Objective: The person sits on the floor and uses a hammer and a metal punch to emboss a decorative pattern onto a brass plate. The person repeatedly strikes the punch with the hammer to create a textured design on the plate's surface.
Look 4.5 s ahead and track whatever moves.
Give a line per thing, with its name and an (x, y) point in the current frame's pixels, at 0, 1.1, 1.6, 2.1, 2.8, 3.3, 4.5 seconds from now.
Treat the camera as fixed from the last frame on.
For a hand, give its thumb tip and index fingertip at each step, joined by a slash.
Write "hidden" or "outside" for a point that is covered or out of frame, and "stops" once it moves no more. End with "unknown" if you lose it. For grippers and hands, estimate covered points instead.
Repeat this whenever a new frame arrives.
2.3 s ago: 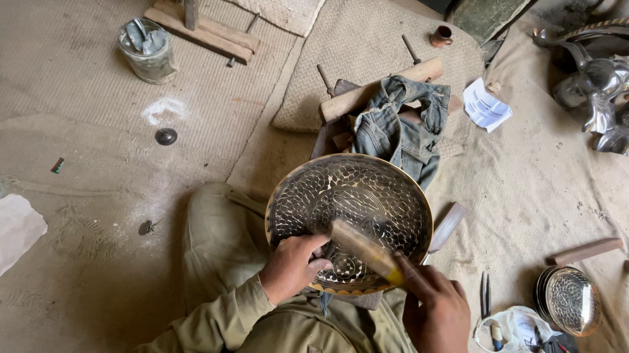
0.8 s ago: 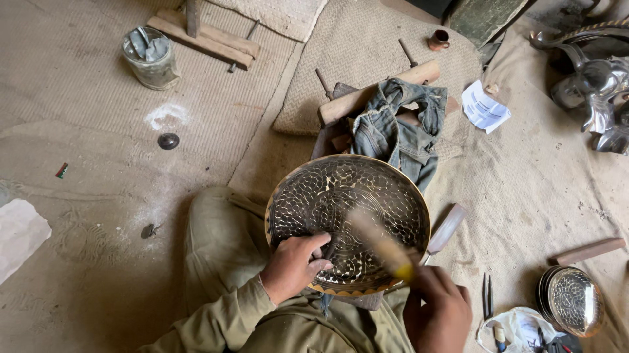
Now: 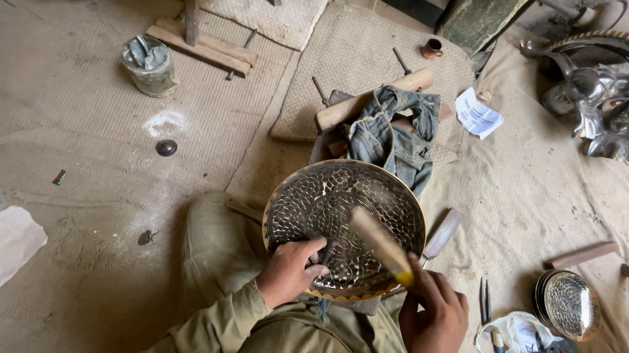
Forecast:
wooden mallet with yellow handle: (385, 250) (368, 248) (366, 254) (382, 239) (376, 244) (368, 251) (403, 276)
small metal punch: (327, 251) (320, 248) (319, 249) (325, 247) (325, 245) (323, 244) (255, 219)
left hand: (327, 270)/(322, 253) (323, 264)/(317, 247) (325, 265)/(317, 253) (324, 262)/(323, 235) (327, 263)/(325, 235) (324, 263)/(323, 242) (261, 230)/(254, 220)
right hand: (417, 292)/(415, 253) (404, 281)/(394, 249) (405, 289)/(390, 253) (410, 276)/(410, 244) (405, 286)/(401, 248) (406, 282)/(397, 254) (371, 298)/(382, 294)

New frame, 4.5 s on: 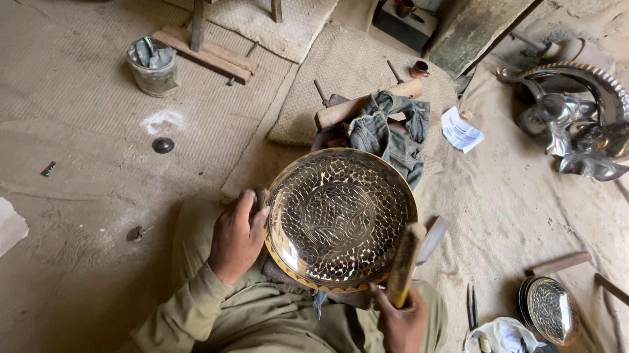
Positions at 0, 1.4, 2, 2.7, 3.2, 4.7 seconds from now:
wooden mallet with yellow handle: (404, 265) (407, 259) (386, 256) (403, 257) (381, 251) (387, 252)
small metal punch: (260, 198) (346, 227) stops
left hand: (266, 208)/(260, 200) (345, 244)/(347, 226) stops
right hand: (374, 288)/(384, 284) (388, 313)/(413, 285) (392, 303)/(413, 289) (403, 302)/(424, 294) (383, 301)/(401, 290) (390, 301)/(409, 291)

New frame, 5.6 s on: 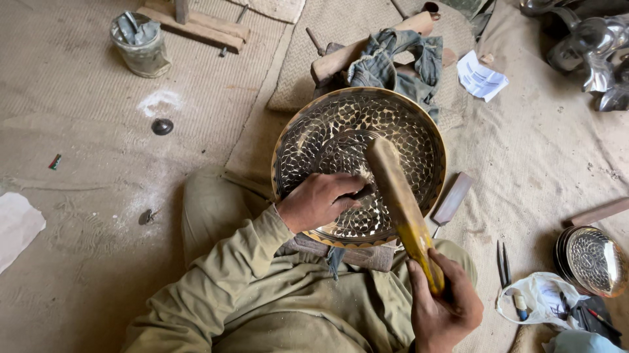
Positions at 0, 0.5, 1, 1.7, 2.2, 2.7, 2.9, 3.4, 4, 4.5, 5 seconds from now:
wooden mallet with yellow handle: (404, 211) (400, 215) (395, 207) (393, 207) (394, 209) (405, 210) (408, 208) (398, 206) (401, 210) (404, 217) (526, 299)
small metal punch: (362, 192) (360, 191) (359, 189) (356, 188) (355, 190) (355, 188) (357, 189) (355, 189) (352, 191) (353, 190) (288, 190)
left hand: (362, 207)/(366, 188) (359, 206)/(366, 186) (358, 205)/(363, 182) (356, 202)/(361, 186) (356, 202)/(361, 185) (356, 203)/(358, 183) (356, 205)/(361, 185) (353, 201)/(360, 184) (353, 205)/(355, 185) (352, 201)/(358, 184) (306, 204)/(302, 190)
right hand: (415, 262)/(436, 252) (412, 268)/(435, 258) (410, 258)/(431, 247) (406, 257)/(426, 246) (403, 258)/(420, 245) (416, 259)/(435, 248) (420, 259)/(442, 247) (405, 258)/(425, 246) (407, 259)/(430, 248) (413, 270)/(434, 261) outside/(513, 344)

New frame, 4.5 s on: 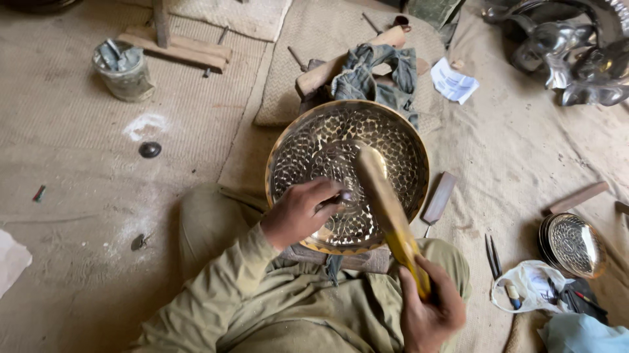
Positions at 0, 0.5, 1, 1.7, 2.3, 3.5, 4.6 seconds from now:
large engraved brass plate: (347, 176) (347, 176) (346, 180) (354, 166) stops
wooden mallet with yellow handle: (391, 219) (510, 285) (506, 256) (499, 199) (372, 212) (389, 206) (398, 202)
small metal punch: (341, 197) (280, 202) (274, 207) (341, 221) (338, 210) (344, 209) (343, 205)
left hand: (342, 207)/(345, 191) (298, 214)/(294, 201) (292, 225)/(290, 209) (342, 235)/(341, 217) (346, 222)/(339, 203) (346, 222)/(344, 207) (344, 220)/(343, 201)
right hand: (404, 268)/(423, 258) (494, 341)/(503, 329) (518, 288)/(527, 277) (482, 268)/(488, 248) (404, 257)/(414, 237) (416, 246)/(430, 236) (418, 244)/(431, 236)

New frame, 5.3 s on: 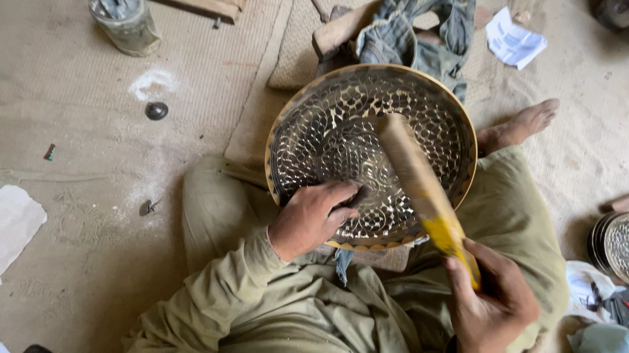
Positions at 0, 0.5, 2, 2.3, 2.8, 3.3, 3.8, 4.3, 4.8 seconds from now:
wooden mallet with yellow handle: (426, 194) (396, 205) (395, 205) (411, 194) (418, 190) (414, 193) (405, 200) (396, 208) (395, 204)
small metal punch: (359, 196) (353, 198) (347, 195) (352, 191) (351, 191) (351, 188) (350, 191) (346, 197) (347, 195)
left hand: (357, 214)/(359, 190) (353, 217)/(350, 195) (352, 214)/(346, 191) (353, 213)/(349, 190) (352, 212)/(350, 189) (350, 212)/(346, 190) (349, 214)/(350, 191) (349, 216)/(343, 193) (347, 214)/(346, 185)
right hand: (455, 250)/(473, 243) (424, 258)/(440, 245) (427, 253)/(441, 241) (449, 245)/(464, 237) (447, 248)/(462, 241) (439, 252)/(457, 240) (433, 256)/(452, 242) (433, 261)/(445, 249) (430, 256)/(446, 246)

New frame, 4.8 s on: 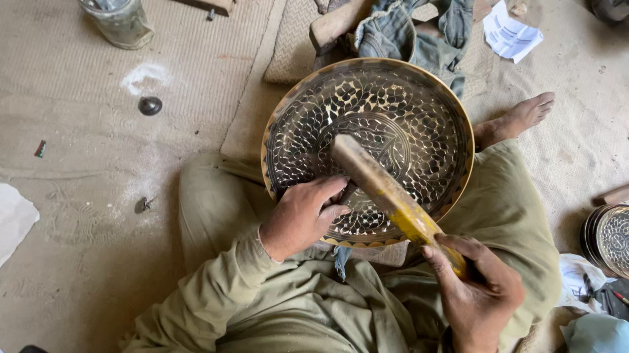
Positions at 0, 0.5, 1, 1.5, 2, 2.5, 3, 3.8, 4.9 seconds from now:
wooden mallet with yellow handle: (395, 201) (394, 200) (397, 196) (403, 197) (410, 195) (409, 195) (393, 202) (408, 192) (408, 187)
right hand: (430, 253)/(446, 243) (425, 250)/(438, 238) (433, 246)/(449, 236) (437, 244)/(453, 234) (447, 242)/(461, 236) (443, 241)/(457, 234) (427, 253)/(439, 239) (440, 248)/(461, 232) (440, 241)/(456, 228)

